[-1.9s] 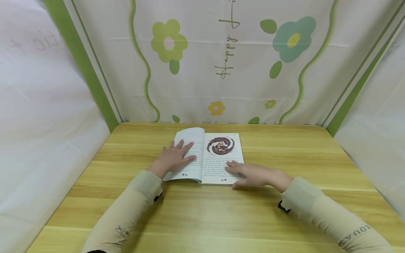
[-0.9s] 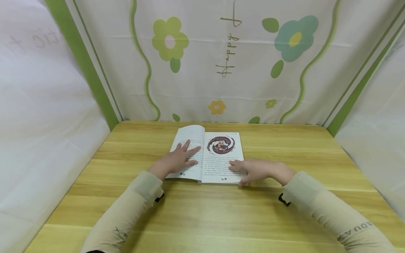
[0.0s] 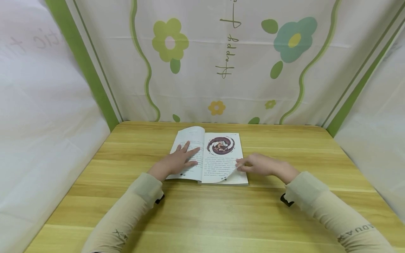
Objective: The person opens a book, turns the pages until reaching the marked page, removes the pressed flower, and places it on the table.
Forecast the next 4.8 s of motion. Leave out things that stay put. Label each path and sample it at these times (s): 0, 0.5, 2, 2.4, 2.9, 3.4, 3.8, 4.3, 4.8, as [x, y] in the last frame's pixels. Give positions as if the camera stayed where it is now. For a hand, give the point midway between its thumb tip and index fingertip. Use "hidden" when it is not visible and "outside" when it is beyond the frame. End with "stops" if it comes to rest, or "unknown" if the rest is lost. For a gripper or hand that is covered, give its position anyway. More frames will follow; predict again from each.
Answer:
right hand: [237, 171] [234, 160] [204, 165] [198, 171] [203, 175] [223, 179] [231, 180] [233, 179] [240, 177]

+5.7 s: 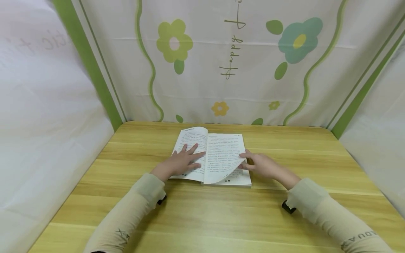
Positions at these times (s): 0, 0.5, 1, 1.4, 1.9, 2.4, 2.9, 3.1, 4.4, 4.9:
right hand: [240, 162] [235, 152] [224, 154] [215, 161] [204, 171] [205, 174] [215, 170] [218, 168] [235, 155] [235, 157]

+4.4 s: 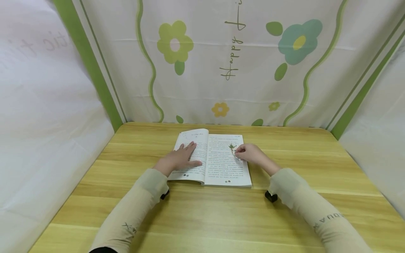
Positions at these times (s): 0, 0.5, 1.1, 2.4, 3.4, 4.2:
pressed flower with green stem: [232, 149] [233, 148] [228, 151] [236, 144] [264, 142] [267, 147]
right hand: [236, 155] [235, 158] [236, 159] [239, 153] [267, 150] [273, 155]

